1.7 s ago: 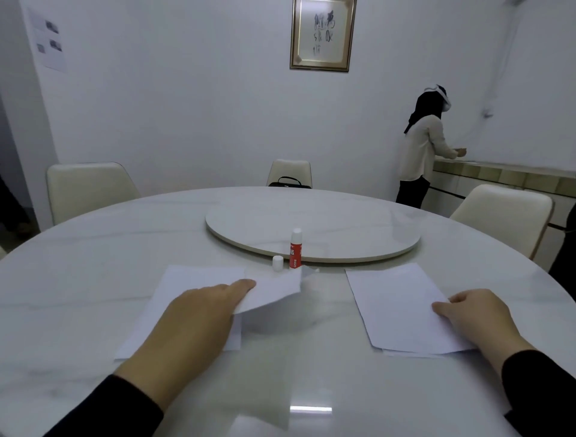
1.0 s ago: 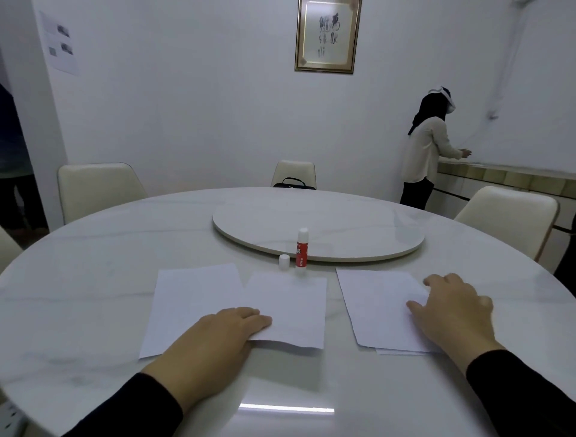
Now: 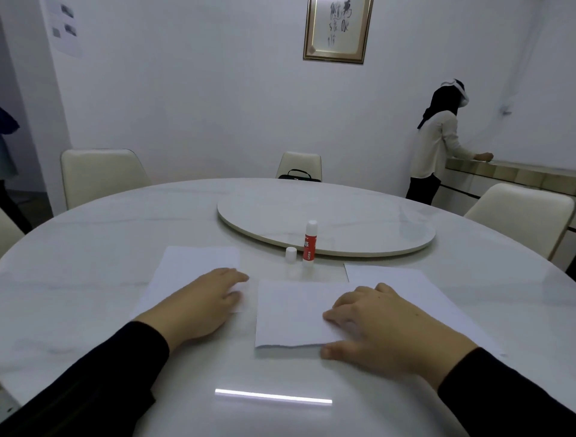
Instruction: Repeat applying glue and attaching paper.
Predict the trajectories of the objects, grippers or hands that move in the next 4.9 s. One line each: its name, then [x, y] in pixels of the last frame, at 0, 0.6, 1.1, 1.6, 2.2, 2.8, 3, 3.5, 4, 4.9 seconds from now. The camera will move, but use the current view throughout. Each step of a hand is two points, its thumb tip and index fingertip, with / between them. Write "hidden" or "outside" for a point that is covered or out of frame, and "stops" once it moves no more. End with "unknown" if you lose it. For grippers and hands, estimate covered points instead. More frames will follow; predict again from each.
red and white glue stick: [310, 243] [310, 243] [313, 216] [285, 255] [281, 260] [285, 259] [280, 262] [280, 269] [273, 288] [327, 289]
white paper sheet: [311, 314] [308, 311] [315, 310] [297, 316] [298, 315] [296, 314] [296, 315] [294, 317] [292, 318] [311, 313]
left hand: [241, 287]/[251, 270] [280, 318]/[282, 285] [276, 313]/[282, 282] [275, 313]/[277, 281] [274, 315]/[276, 282] [275, 315]/[275, 281] [266, 307]/[275, 283] [270, 321]/[272, 281] stops
right hand: [320, 349]/[321, 317] [304, 236]/[314, 233] [309, 209]/[316, 206] [283, 246]/[279, 252] [279, 252]/[275, 255] [282, 252]/[278, 256] [278, 256]/[274, 258] [274, 266]/[274, 268] [270, 289]/[267, 293] [325, 281]/[315, 282]

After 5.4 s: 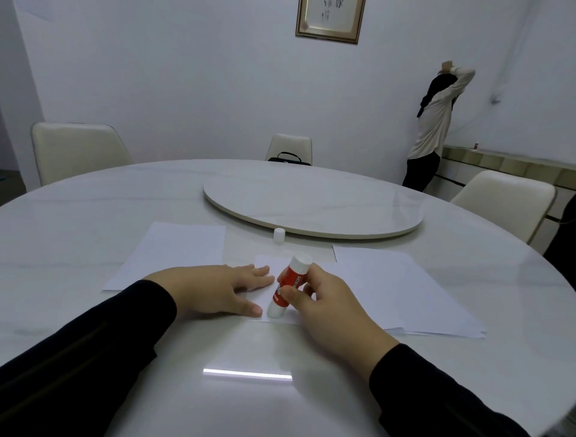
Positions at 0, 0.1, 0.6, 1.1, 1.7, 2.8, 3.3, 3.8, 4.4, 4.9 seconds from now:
red and white glue stick: [288, 287] [299, 287] [380, 291] [408, 296] [426, 296] [407, 242] [396, 278] [434, 246] [366, 240] [321, 242]
white paper sheet: [306, 290] [306, 292] [315, 293] [318, 294] [322, 295] [323, 295] [323, 295] [317, 310] [288, 309] [291, 314]
left hand: [263, 311]/[280, 274] [263, 311]/[279, 274] [261, 312]/[280, 276] [257, 316]/[279, 279] [367, 307]/[365, 277] [369, 307]/[362, 274] [370, 309]/[363, 273] [337, 330]/[367, 302] [300, 307]/[306, 269] [318, 294]/[310, 260]
right hand: [281, 285]/[278, 288] [291, 284]/[290, 287] [370, 287]/[367, 286] [395, 295]/[391, 297] [413, 287]/[407, 289] [392, 241]/[395, 245] [383, 278]/[380, 277] [430, 245]/[412, 246] [357, 236]/[358, 238] [316, 245]/[320, 242]

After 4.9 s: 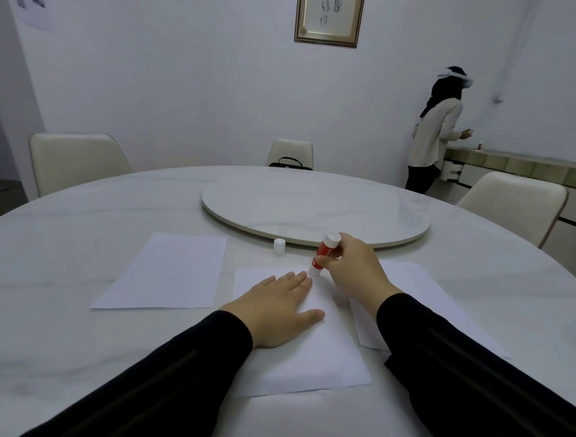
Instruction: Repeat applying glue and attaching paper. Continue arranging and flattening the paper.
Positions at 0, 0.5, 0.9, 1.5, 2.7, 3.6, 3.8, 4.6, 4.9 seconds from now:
red and white glue stick: [323, 255] [338, 279] hidden outside [279, 213] [304, 236] stops
white paper sheet: [292, 332] [293, 333] [295, 338] [294, 343] [278, 312] [281, 331] [321, 373] stops
white paper sheet: [171, 271] [171, 271] [171, 271] [171, 271] [171, 271] [171, 271] [171, 271] [242, 209] [305, 252]
white paper stack: [414, 297] [414, 297] [414, 297] [414, 297] [414, 297] [409, 288] [406, 288] [430, 295] [430, 295]
left hand: [321, 310]/[312, 272] [320, 309]/[313, 272] [320, 309]/[313, 273] [321, 310]/[312, 274] [292, 291]/[273, 287] [280, 288]/[251, 278] [247, 257]/[224, 246] [229, 214]/[237, 195] [284, 277]/[302, 247]
right hand: [318, 256]/[321, 254] [325, 265]/[326, 260] [340, 299]/[341, 297] [381, 375]/[376, 356] [290, 245]/[300, 233] [383, 291]/[375, 279] [393, 271]/[388, 259] [387, 209]/[345, 243] [339, 230]/[327, 233]

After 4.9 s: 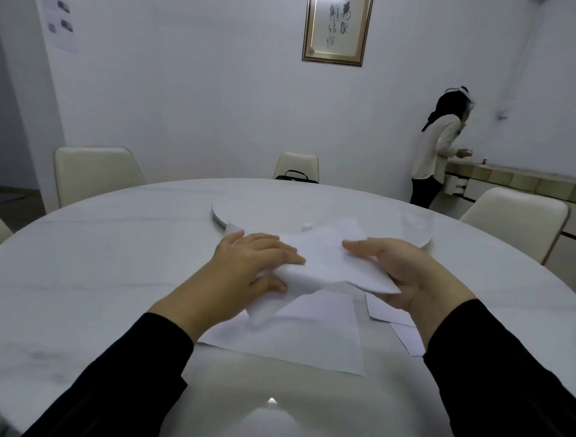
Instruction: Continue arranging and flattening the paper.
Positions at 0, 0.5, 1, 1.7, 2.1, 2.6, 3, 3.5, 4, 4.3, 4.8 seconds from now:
white paper sheet: [311, 261] [299, 269] [284, 306] [286, 311] [283, 310] [282, 313] [281, 315] [283, 320] [289, 322] stops
left hand: [291, 283]/[308, 256] [239, 254]/[237, 256] [225, 298]/[215, 298] [226, 303]/[216, 305] [225, 306]/[214, 305] [223, 307]/[215, 303] [222, 306]/[211, 296] [222, 306]/[223, 297] [286, 344]/[293, 286] [279, 350]/[292, 291] [259, 357]/[281, 299]
right hand: [341, 241]/[331, 245] [348, 263]/[349, 261] [337, 298]/[344, 301] [338, 301]/[347, 305] [336, 302]/[344, 305] [334, 304]/[341, 303] [333, 305]/[341, 303] [341, 307]/[353, 287] [286, 346]/[293, 282] [295, 352]/[298, 286] [311, 360]/[310, 290]

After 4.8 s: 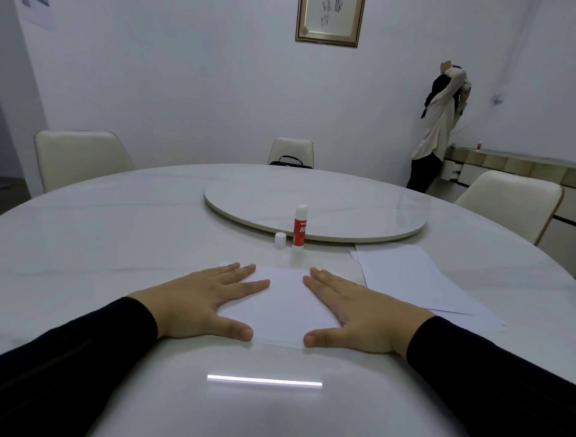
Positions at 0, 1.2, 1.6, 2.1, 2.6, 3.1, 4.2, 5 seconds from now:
white paper sheet: [284, 305] [276, 307] [296, 320] [295, 336] [285, 333] [290, 326] [327, 320] [304, 298]
white paper stack: [416, 282] [416, 282] [416, 282] [411, 279] [416, 287] [416, 287] [399, 359] [348, 344]
left hand: [252, 339]/[275, 281] [242, 327]/[262, 273] [294, 323]/[297, 279] [288, 335]/[305, 286] [275, 294]/[253, 250] [269, 257]/[269, 259] [291, 278]/[288, 255] [257, 285]/[240, 291]
right hand: [306, 340]/[304, 272] [288, 352]/[301, 278] [325, 277]/[344, 262] [371, 293]/[396, 281] [296, 321]/[311, 293] [302, 294]/[313, 277] [335, 291]/[331, 274] [359, 353]/[343, 282]

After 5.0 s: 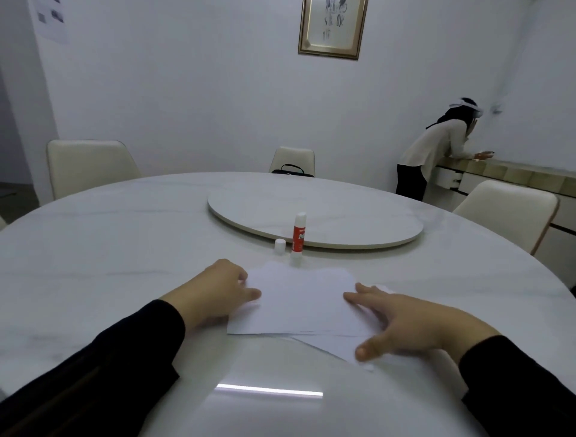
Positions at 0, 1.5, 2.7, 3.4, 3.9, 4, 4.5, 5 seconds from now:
white paper sheet: [301, 302] [308, 290] [318, 296] [314, 298] [316, 301] [315, 301] [313, 301] [307, 301]
white paper stack: [342, 345] [314, 326] [324, 325] [331, 328] stops
left hand: [257, 289]/[241, 295] [254, 291]/[250, 257] [296, 322]/[290, 249] [294, 324]/[300, 279] [296, 323]/[299, 281] [296, 322]/[298, 281] [298, 320]/[293, 282] [303, 306]/[295, 268]
right hand: [353, 354]/[340, 287] [366, 330]/[361, 278] [341, 288]/[348, 253] [324, 280]/[329, 256] [320, 273]/[328, 262] [319, 274]/[328, 264] [315, 272]/[320, 261] [309, 319]/[299, 270]

